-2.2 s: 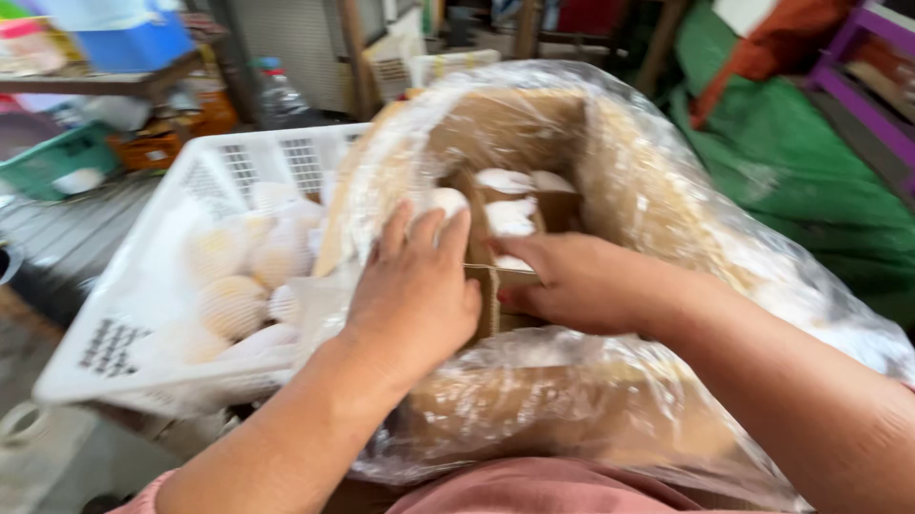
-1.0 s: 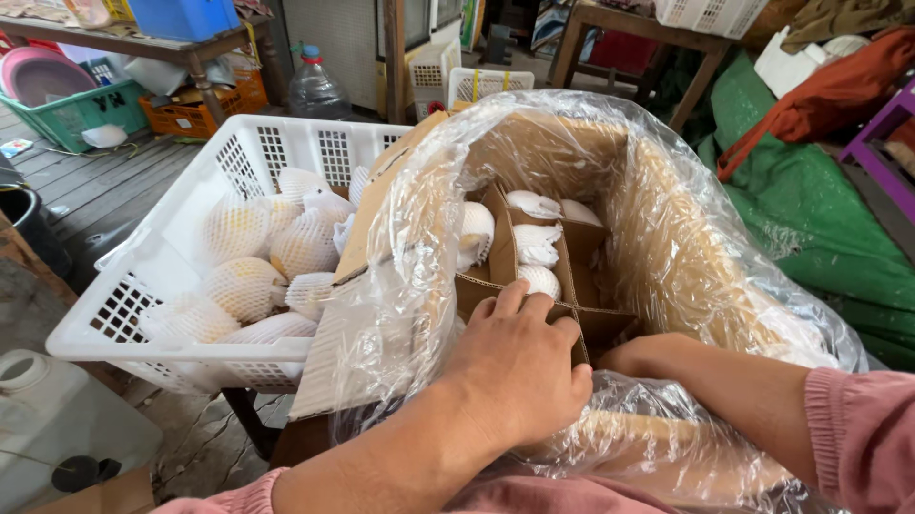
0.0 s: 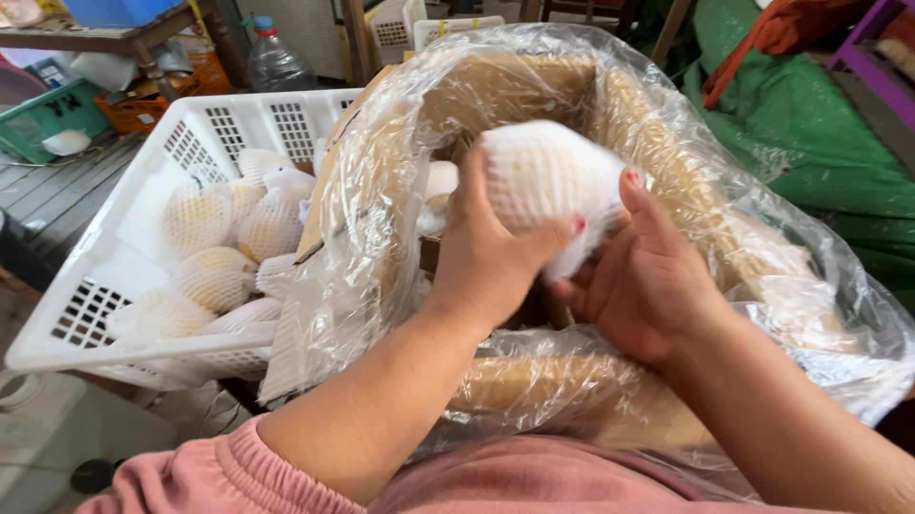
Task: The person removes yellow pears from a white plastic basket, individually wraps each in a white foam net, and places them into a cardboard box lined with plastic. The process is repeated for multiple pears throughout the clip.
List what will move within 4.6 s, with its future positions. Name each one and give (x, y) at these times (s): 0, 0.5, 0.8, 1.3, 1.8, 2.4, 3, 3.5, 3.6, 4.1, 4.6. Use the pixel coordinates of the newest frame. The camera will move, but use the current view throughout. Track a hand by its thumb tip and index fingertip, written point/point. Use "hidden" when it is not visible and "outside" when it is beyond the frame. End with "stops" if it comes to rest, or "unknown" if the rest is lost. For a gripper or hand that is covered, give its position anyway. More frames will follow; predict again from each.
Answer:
yellow pear: (540, 183) (571, 210) (588, 235) (567, 236) (609, 206) (607, 210) (623, 201) (574, 237) (573, 235) (553, 240) (576, 228)
white foam net: (548, 186) (574, 204) (584, 211) (515, 252) (579, 272) (582, 271) (614, 286) (590, 294) (591, 295) (590, 305) (593, 304)
white tissue paper: hidden (571, 272) (568, 284) (592, 262) (637, 232) (616, 229) (662, 186) (585, 185) (586, 178) (527, 172) (506, 184)
left hand: (582, 224)/(499, 143) (579, 229)/(513, 162) (574, 217)/(569, 192) (465, 198)/(497, 199) (499, 301)/(498, 292) (601, 278)/(562, 249) (589, 282)/(585, 265) (563, 233)/(561, 183) (556, 219)/(558, 177) (483, 161)/(499, 160) (438, 175)/(440, 163)
right hand: (625, 176)/(562, 197) (593, 225)/(561, 207) (599, 208)/(565, 210) (606, 214)/(546, 213) (672, 173)/(557, 192) (650, 179)/(601, 192) (686, 155)/(603, 171) (624, 180)/(542, 219) (599, 196)/(541, 225) (617, 176)/(535, 218) (651, 159)/(539, 210)

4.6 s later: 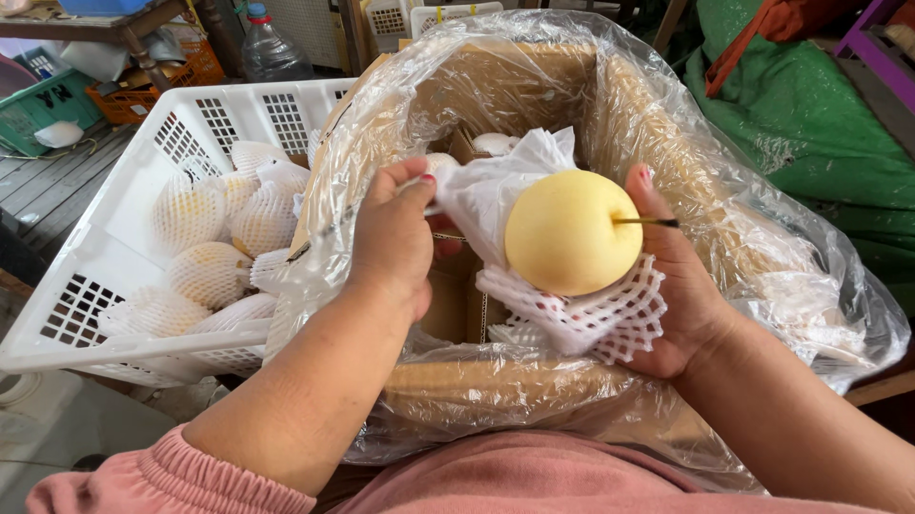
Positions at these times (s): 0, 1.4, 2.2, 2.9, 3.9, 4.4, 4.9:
yellow pear: (572, 233) (490, 207) (527, 190) (558, 198) (509, 142) (532, 160) (530, 157)
white foam net: (589, 311) (576, 287) (553, 263) (578, 266) (544, 238) (561, 241) (565, 238)
white tissue paper: (500, 186) (549, 203) (563, 145) (586, 147) (575, 136) (590, 131) (588, 129)
left hand: (430, 175)/(433, 162) (446, 166)/(484, 209) (551, 239)/(503, 131) (576, 248)/(514, 145) (525, 202)/(475, 90) (543, 216)/(518, 114) (548, 211)/(508, 114)
right hand: (650, 163)/(535, 213) (619, 200)/(551, 218) (594, 147)/(513, 189) (600, 169)/(542, 181) (570, 150)/(514, 176) (577, 144)/(527, 164) (572, 138)/(522, 160)

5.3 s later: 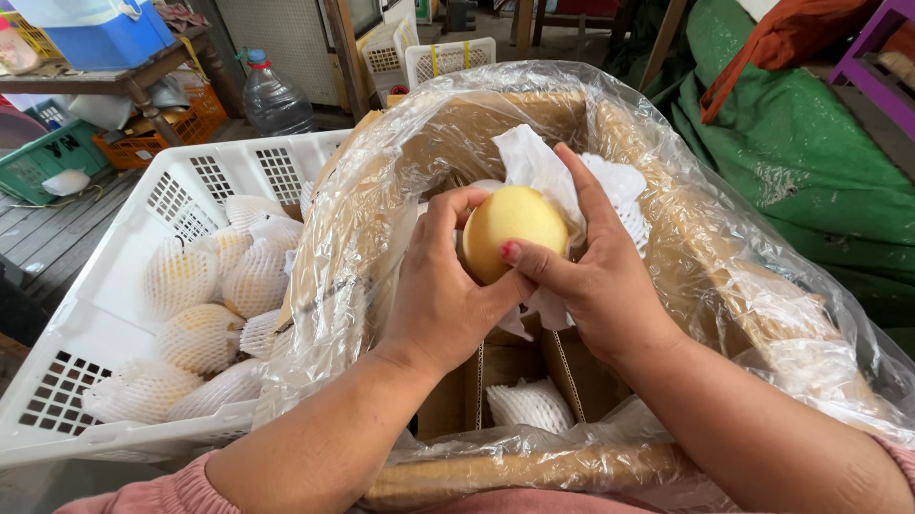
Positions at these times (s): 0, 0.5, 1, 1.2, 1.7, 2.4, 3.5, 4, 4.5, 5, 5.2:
yellow pear: (515, 236) (537, 228) (599, 220) (606, 219) (519, 274) (546, 209) (563, 192) (460, 205) (516, 233) (511, 240) (515, 227)
white foam net: (618, 214) (572, 286) (539, 293) (544, 295) (484, 247) (549, 222) (550, 274) (564, 247) (552, 304) (537, 321) (535, 309)
white tissue paper: (535, 168) (549, 157) (524, 235) (530, 234) (546, 218) (565, 288) (568, 230) (474, 217) (517, 189) (486, 173) (503, 168)
left hand: (539, 266)/(482, 195) (517, 273)/(500, 198) (468, 222)/(535, 246) (498, 235)/(543, 265) (471, 168)/(466, 179) (579, 323)/(505, 215) (456, 164)/(453, 161) (447, 183)/(452, 182) (488, 207)/(455, 198) (441, 132)/(455, 150) (461, 143)/(475, 152)
right hand: (510, 250)/(557, 152) (529, 239)/(569, 157) (710, 166)/(528, 191) (685, 176)/(533, 189) (518, 298)/(567, 175) (562, 230)/(559, 186) (624, 179)/(551, 197) (601, 192)/(540, 198) (545, 214)/(502, 255) (554, 202)/(491, 258) (566, 194)/(502, 253)

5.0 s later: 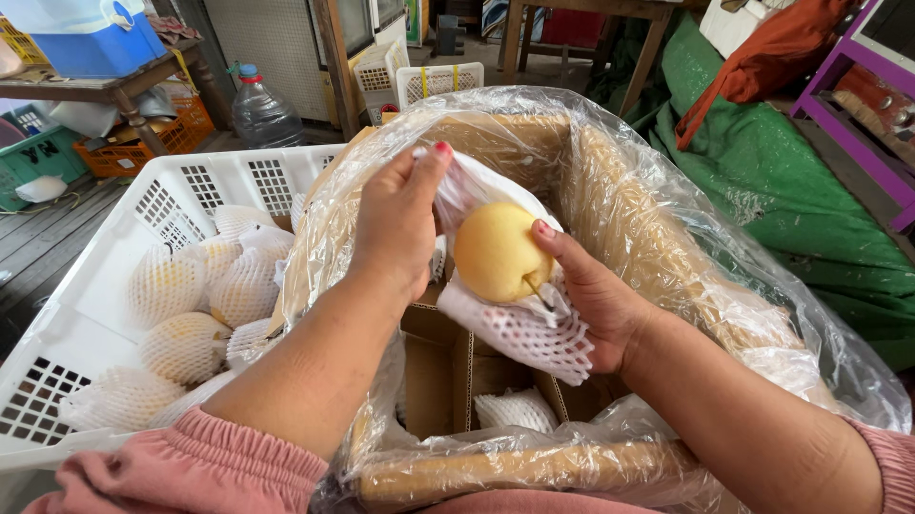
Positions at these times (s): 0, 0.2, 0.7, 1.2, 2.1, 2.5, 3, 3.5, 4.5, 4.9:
yellow pear: (502, 251) (506, 239) (523, 231) (532, 243) (520, 247) (519, 244) (528, 227) (532, 207) (491, 227) (527, 237)
white foam net: (526, 328) (524, 317) (545, 301) (542, 309) (535, 307) (538, 306) (569, 310) (613, 214) (558, 198) (566, 216)
white tissue paper: (479, 188) (495, 184) (536, 186) (563, 215) (566, 189) (546, 194) (543, 228) (537, 221) (493, 241) (526, 239)
left hand: (438, 149)/(450, 167) (458, 160)/(470, 169) (505, 200)/(503, 121) (541, 203)/(543, 189) (550, 167)/(539, 173) (535, 209)/(563, 151) (553, 293)/(556, 269) (578, 241)/(463, 158) (515, 217)/(490, 218) (490, 199)/(535, 223)
right hand: (543, 216)/(483, 269) (554, 209)/(493, 265) (544, 222)/(513, 230) (542, 227)/(509, 244) (532, 235)/(502, 252) (532, 234)/(503, 248) (560, 240)/(528, 239) (537, 264)/(537, 222) (519, 247)/(521, 225) (504, 272)/(516, 227)

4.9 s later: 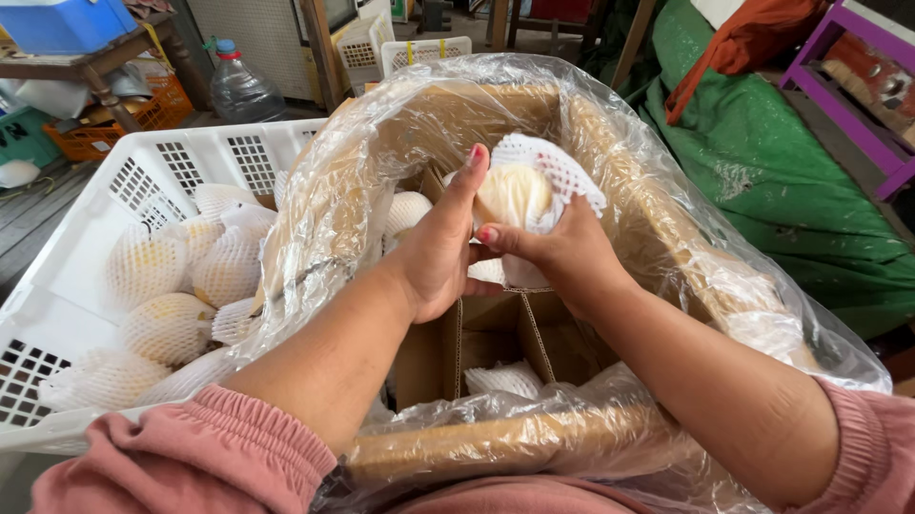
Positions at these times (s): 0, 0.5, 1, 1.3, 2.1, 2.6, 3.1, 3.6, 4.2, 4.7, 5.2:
yellow pear: (512, 200) (537, 187) (571, 197) (495, 243) (545, 181) (557, 175) (550, 176) (501, 190) (515, 182) (511, 187) (508, 227)
white foam net: (552, 178) (483, 205) (484, 227) (464, 221) (541, 164) (551, 167) (542, 177) (499, 190) (517, 182) (511, 187) (506, 224)
white tissue paper: (512, 203) (538, 196) (581, 207) (506, 242) (555, 207) (568, 209) hidden hidden hidden hidden (539, 265)
left hand: (473, 157)/(522, 188) (431, 168)/(460, 192) (501, 186)/(540, 192) (412, 153)/(415, 171) (507, 222)/(476, 192) (524, 234)/(504, 232) (470, 153)/(489, 193) (485, 153)/(520, 175) (520, 216)/(473, 132) (441, 169)/(457, 187) (460, 170)/(460, 199)
right hand: (490, 236)/(501, 191) (575, 181)/(524, 168) (648, 173)/(533, 183) (515, 254)/(486, 211) (555, 173)/(565, 158) (564, 169)/(575, 146) (548, 187)/(576, 134) (495, 244)/(515, 139) (609, 136)/(504, 191) (542, 187)/(509, 189) (570, 151)/(475, 212)

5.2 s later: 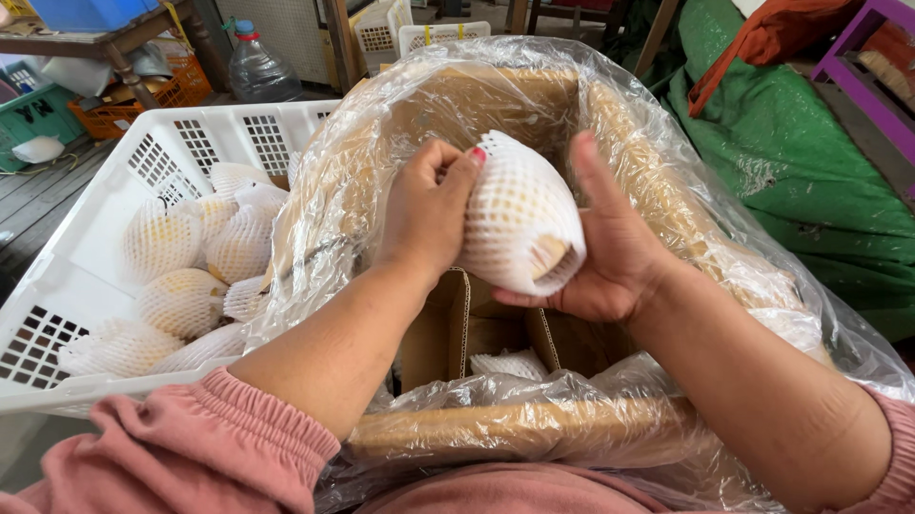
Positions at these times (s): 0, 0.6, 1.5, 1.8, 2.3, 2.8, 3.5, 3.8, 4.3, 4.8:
yellow pear: (520, 217) (521, 248) (224, 159) (100, 188) hidden hidden hidden hidden hidden hidden
white foam net: (518, 214) (512, 240) (227, 166) (106, 191) hidden hidden hidden hidden hidden hidden
white tissue paper: (550, 257) (542, 271) (217, 140) hidden hidden hidden hidden hidden hidden hidden
pear wrapped in white foam net: (488, 260) (488, 260) (488, 260) (488, 260) (488, 260) (488, 260) (488, 260) (492, 248) (499, 227) (506, 205)
left hand: (473, 158)/(471, 187) (476, 167)/(464, 189) (286, 241)/(130, 72) (0, 151)/(69, 140) outside (349, 151)/(368, 152) (471, 246)/(494, 252) (515, 280)/(519, 254) (508, 285)/(503, 248) (521, 226)/(503, 198)
right hand: (587, 140)/(486, 201) (531, 179)/(484, 201) (342, 129)/(245, 206) (163, 310)/(164, 273) (217, 303)/(201, 292) (300, 334)/(275, 285) (463, 386)/(468, 363) (466, 385)/(464, 369) (476, 367)/(487, 338) (474, 270)/(488, 262)

